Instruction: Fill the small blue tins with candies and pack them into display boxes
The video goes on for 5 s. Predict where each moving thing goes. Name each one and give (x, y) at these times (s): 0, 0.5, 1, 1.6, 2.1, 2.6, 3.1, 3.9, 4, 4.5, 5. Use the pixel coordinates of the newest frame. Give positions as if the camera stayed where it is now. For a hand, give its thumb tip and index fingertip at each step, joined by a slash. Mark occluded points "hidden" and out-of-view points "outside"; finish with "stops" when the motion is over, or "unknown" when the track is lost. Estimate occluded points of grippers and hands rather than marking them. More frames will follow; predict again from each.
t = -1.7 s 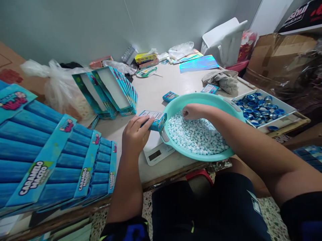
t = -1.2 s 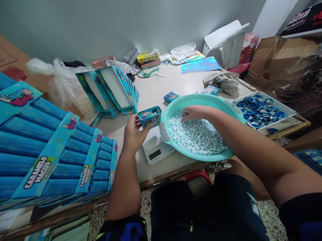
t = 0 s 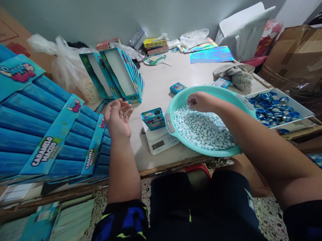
small blue candy tin: (153, 119) (152, 109) (159, 106) (157, 108) (152, 116) stops
left hand: (117, 99)/(120, 102) (156, 113)/(145, 104) (159, 115)/(164, 112) (158, 115)/(151, 104) (155, 120)/(146, 106) (134, 101)/(129, 97) (130, 99)/(131, 101) (134, 100)/(134, 102) (134, 100)/(134, 102) (135, 102)/(135, 102) (134, 104)/(135, 103)
right hand: (192, 108)/(187, 107) (191, 108)/(186, 109) (191, 107)/(186, 108) (188, 113)/(186, 111) (188, 118)/(188, 115) (193, 112)/(186, 111) (192, 112)/(186, 110) (190, 114)/(190, 115) (188, 114)/(188, 113) (179, 118)/(177, 116) (183, 113)/(180, 114)

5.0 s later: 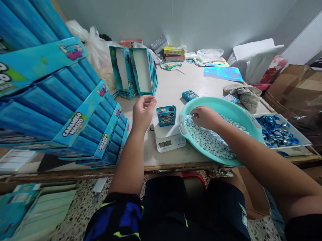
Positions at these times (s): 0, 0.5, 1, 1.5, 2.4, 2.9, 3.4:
left hand: (155, 98)/(154, 98) (153, 99)/(150, 97) (150, 97)/(146, 95) (153, 96)/(149, 96) (154, 98)/(150, 96) (154, 97)/(150, 96) (163, 105)/(156, 98)
right hand: (194, 117)/(191, 118) (176, 106)/(171, 108) (179, 105)/(167, 101) (180, 102)/(168, 98) (184, 106)/(176, 104) (194, 116)/(192, 115) (192, 118)/(190, 117)

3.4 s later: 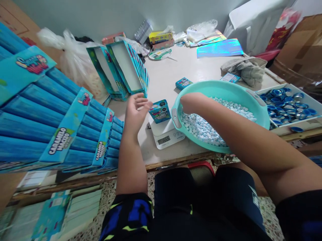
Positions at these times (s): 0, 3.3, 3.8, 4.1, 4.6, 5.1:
small blue candy tin: (184, 84) (184, 84) (177, 89) (167, 73) (205, 85) (210, 107)
left hand: (152, 103)/(145, 97) outside outside unknown
right hand: (188, 111)/(185, 109) (185, 97)/(193, 94) (178, 97)/(178, 84) (177, 84)/(167, 67) (214, 96)/(224, 56) (216, 101)/(211, 97)

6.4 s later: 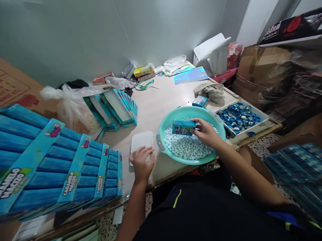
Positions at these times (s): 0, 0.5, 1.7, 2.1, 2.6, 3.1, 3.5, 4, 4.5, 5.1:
small blue candy tin: (184, 127) (173, 109) (175, 118) (172, 116) (179, 122) (177, 121) (174, 118) (175, 118) (170, 115) (177, 120)
left hand: (151, 152)/(153, 150) (179, 114)/(171, 108) (176, 123)/(173, 115) (175, 120)/(169, 113) (181, 127)/(182, 119) (180, 125)/(179, 118) (176, 125)/(172, 117) (177, 123)/(173, 115) (172, 121)/(166, 111) (177, 126)/(178, 116)
right hand: (190, 129)/(189, 121) (184, 120)/(184, 122) (178, 120)/(174, 129) (186, 106)/(183, 111) (189, 98)/(183, 105) (187, 97)/(185, 108) (186, 127)/(188, 126) (172, 127)/(172, 132) (181, 110)/(181, 113) (182, 103)/(179, 110)

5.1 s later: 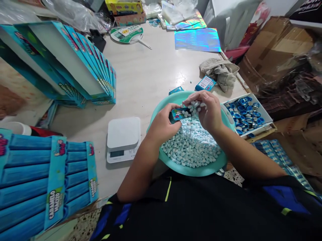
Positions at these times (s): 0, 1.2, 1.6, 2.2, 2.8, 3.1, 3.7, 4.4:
small blue candy tin: (180, 114) (177, 109) (178, 110) (181, 114) (180, 111) (183, 110) (179, 112) (175, 108)
left hand: (178, 123)/(182, 109) (176, 116)/(175, 104) (179, 117)/(179, 103) (182, 120)/(182, 106) (182, 119)/(179, 105) (183, 118)/(179, 105) (182, 119)/(178, 106) (180, 114)/(172, 102)
right hand: (197, 92)/(185, 99) (167, 133)/(165, 126) (206, 86)/(186, 101) (197, 101)/(187, 102) (190, 106)/(189, 105) (195, 104)/(190, 100) (189, 109)/(187, 109) (195, 101)/(194, 102)

